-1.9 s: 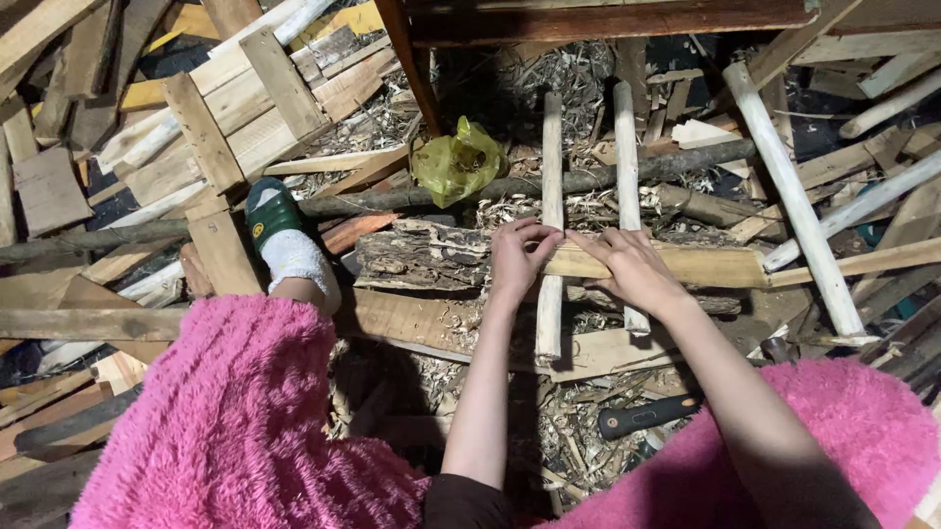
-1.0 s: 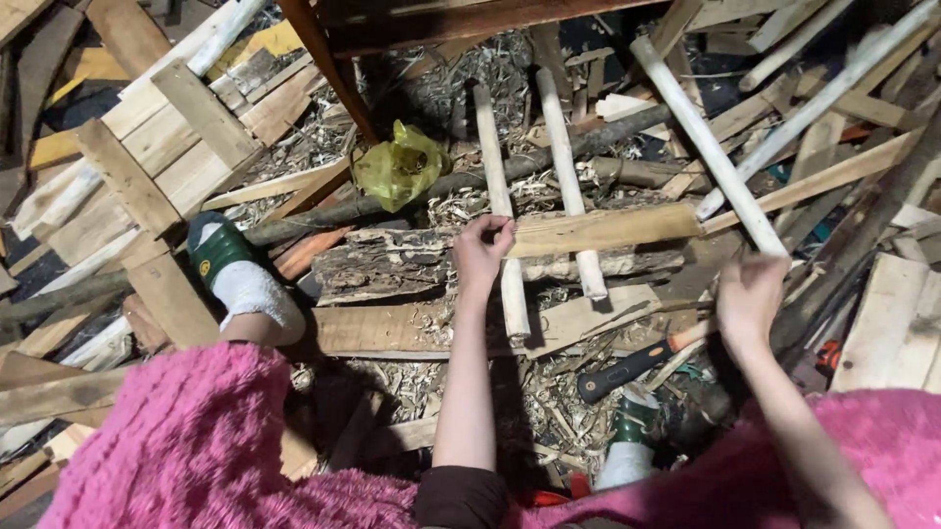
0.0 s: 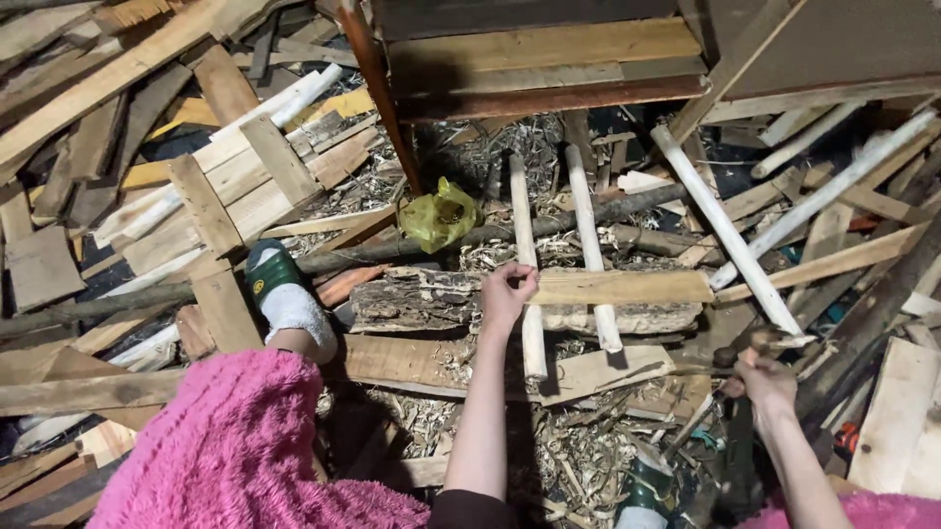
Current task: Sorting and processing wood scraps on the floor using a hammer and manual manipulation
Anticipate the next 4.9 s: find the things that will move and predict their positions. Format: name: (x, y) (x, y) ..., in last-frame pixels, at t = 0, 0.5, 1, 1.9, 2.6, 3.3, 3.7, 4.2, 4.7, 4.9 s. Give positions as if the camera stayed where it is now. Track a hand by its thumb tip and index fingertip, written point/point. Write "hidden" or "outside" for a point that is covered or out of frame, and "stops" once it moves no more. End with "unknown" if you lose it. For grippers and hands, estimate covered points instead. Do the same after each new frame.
claw hammer with orange and black handle: (743, 411) (667, 342) (601, 339) (615, 343) (625, 355) (668, 328) (721, 376) (667, 355) stops
peeled white stick: (526, 262) (526, 262) (526, 262) (526, 262) (526, 268) (529, 269) (531, 267) (528, 271) (531, 282) (531, 283)
left hand: (536, 282)/(533, 272) (535, 291)/(532, 282) (538, 288)/(534, 283) (538, 289)/(533, 287) (534, 293)/(518, 317) (523, 292)/(528, 315) (514, 295)/(544, 313) (522, 301)/(544, 319) (509, 289)/(538, 306) (523, 283)/(554, 313)
right hand: (740, 368)/(747, 366) (635, 316)/(628, 295) (571, 306)/(565, 287) (580, 303)/(576, 279) (584, 310)/(578, 283) (647, 275)/(658, 238) (720, 312)/(752, 313) (626, 316)/(582, 268) (617, 319)/(568, 284) (621, 323)/(570, 285)

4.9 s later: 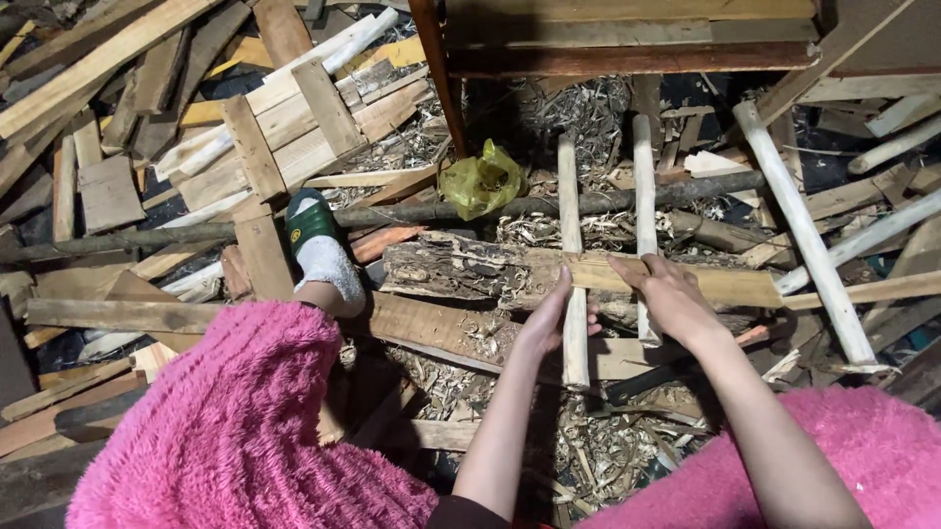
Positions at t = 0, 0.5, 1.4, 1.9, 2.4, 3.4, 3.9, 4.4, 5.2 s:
claw hammer with orange and black handle: (709, 356) (709, 356) (709, 356) (709, 356) (709, 356) (767, 361) (632, 340) (619, 326) (639, 349)
left hand: (562, 259)/(592, 295) (580, 263)/(586, 298) (579, 263)/(589, 297) (579, 261)/(584, 295) (573, 255)/(580, 287) (565, 261)/(580, 287) (568, 269)/(573, 301) stops
right hand: (664, 313)/(613, 267) (664, 309)/(613, 268) (663, 313)/(613, 267) (677, 317)/(633, 253) (700, 336)/(717, 345) (792, 306)/(791, 318) (612, 301)/(607, 246) (621, 301)/(618, 253) (633, 298)/(645, 267)

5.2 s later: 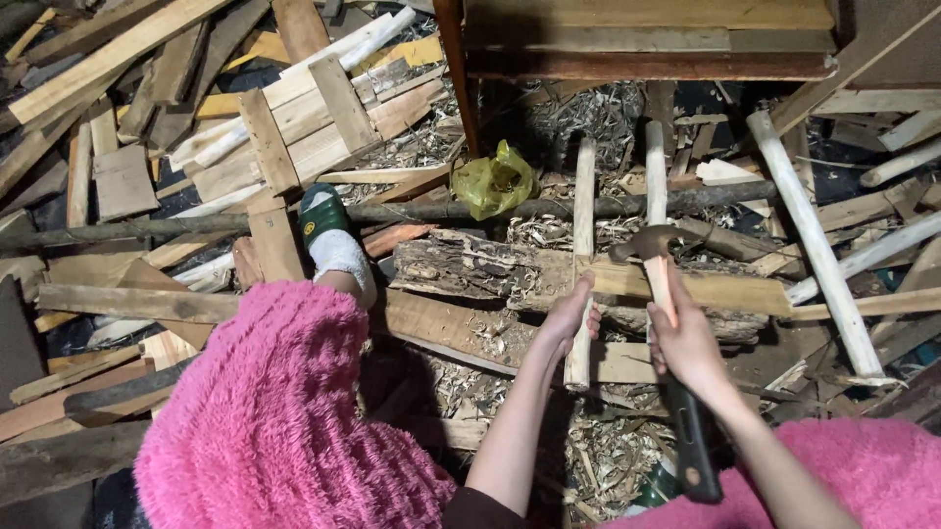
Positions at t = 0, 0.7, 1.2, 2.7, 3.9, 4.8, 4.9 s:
left hand: (592, 266)/(594, 302) (590, 305)/(589, 306) (613, 325)/(586, 324) (555, 252)/(549, 248) (570, 243)/(555, 230) (596, 327)/(569, 320) (591, 327)/(563, 320)
right hand: (654, 303)/(665, 272) (637, 316)/(648, 312) (640, 319)/(653, 311) (630, 318)/(636, 316) stops

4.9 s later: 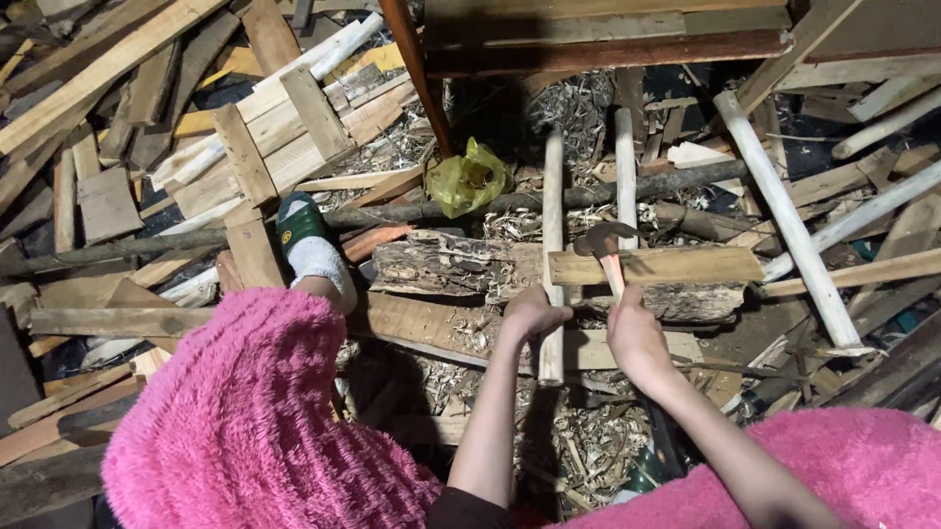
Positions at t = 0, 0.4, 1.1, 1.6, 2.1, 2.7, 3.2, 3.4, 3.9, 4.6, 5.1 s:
claw hammer with orange and black handle: (635, 341) (628, 340) (624, 344) (683, 335) (738, 359) (702, 353) stops
short flat wooden plank: (656, 266) (656, 266) (656, 266) (656, 266) (656, 266) (654, 264) (660, 276) (663, 291) (662, 289) (647, 266) (642, 233)
peeled white stick: (551, 256) (557, 253) (555, 253) (548, 251) (553, 254) (554, 254) (565, 263) (564, 263) (559, 259) (550, 258) (538, 239)
left hand: (576, 320)/(550, 315) (582, 320)/(557, 315) (579, 261)/(559, 293) (567, 261)/(556, 293) (568, 263)/(554, 293) (578, 259)/(560, 289) (564, 306)/(569, 302) (569, 304)/(572, 297) (574, 302)/(573, 296) (562, 259)/(575, 293) (544, 232)/(557, 259)
right hand: (611, 310)/(619, 308) (611, 309)/(616, 308) (607, 314)/(616, 313) (675, 296)/(696, 284) (747, 334)/(766, 331) (573, 286)/(561, 255) (575, 291)/(562, 266) (576, 292)/(566, 265) (576, 292)/(563, 259) (667, 262)/(676, 279) (649, 292)/(662, 303)

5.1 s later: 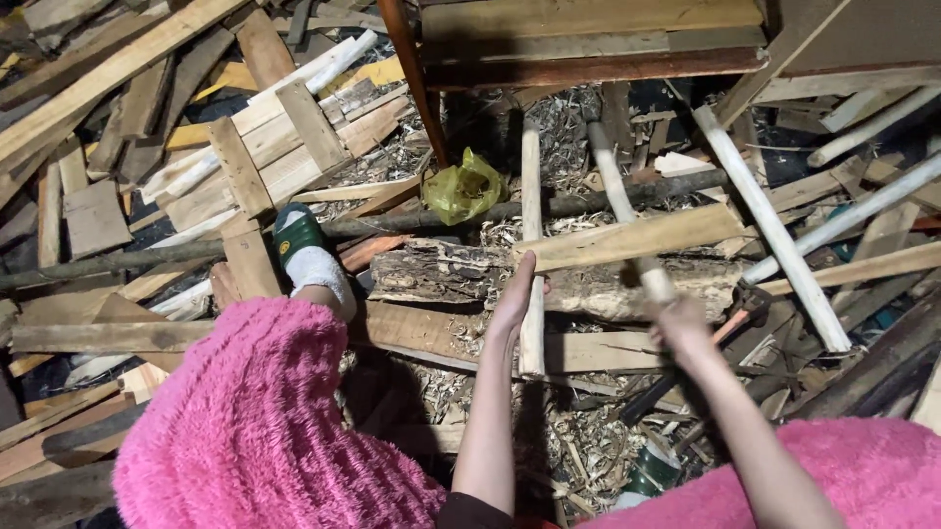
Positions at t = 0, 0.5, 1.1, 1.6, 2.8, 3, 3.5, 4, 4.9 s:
short flat wooden plank: (632, 240) (636, 266) (647, 274) (654, 282) stops
peeled white stick: (531, 247) (548, 252) (559, 263) stops
peeled white stick: (628, 220) (707, 164) stops
left hand: (536, 240)/(549, 267) (563, 262)/(566, 291) (585, 301)/(578, 313) (583, 299)/(574, 312) (594, 307)/(580, 312) (589, 305)/(573, 319) (499, 274)/(504, 256) (493, 260)/(488, 246) (564, 256)/(557, 253)
right hand: (640, 298)/(652, 308) (672, 264)/(671, 228) (595, 295)/(584, 269) (593, 294)/(584, 265) (600, 297)/(587, 267) (601, 299)/(588, 268) stops

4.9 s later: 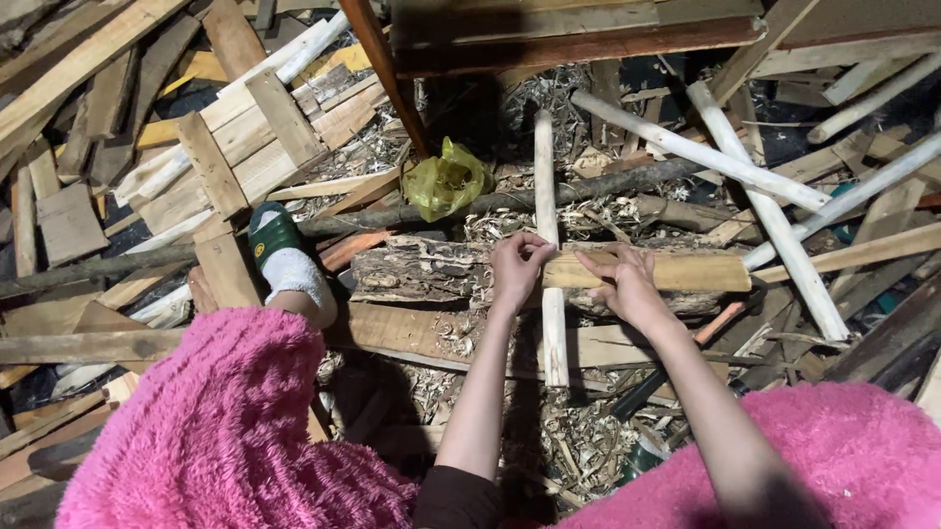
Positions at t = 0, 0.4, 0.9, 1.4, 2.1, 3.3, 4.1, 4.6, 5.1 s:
claw hammer with orange and black handle: (691, 345) (691, 345) (691, 345) (691, 345) (691, 345) (733, 342) (631, 353) stops
right hand: (588, 298)/(578, 261) (588, 299)/(576, 262) (588, 300)/(575, 262) (588, 298)/(576, 260) (584, 296)/(574, 259) (765, 303)/(750, 311) (601, 317)/(588, 266) (591, 324)/(579, 275) (599, 322)/(590, 272)

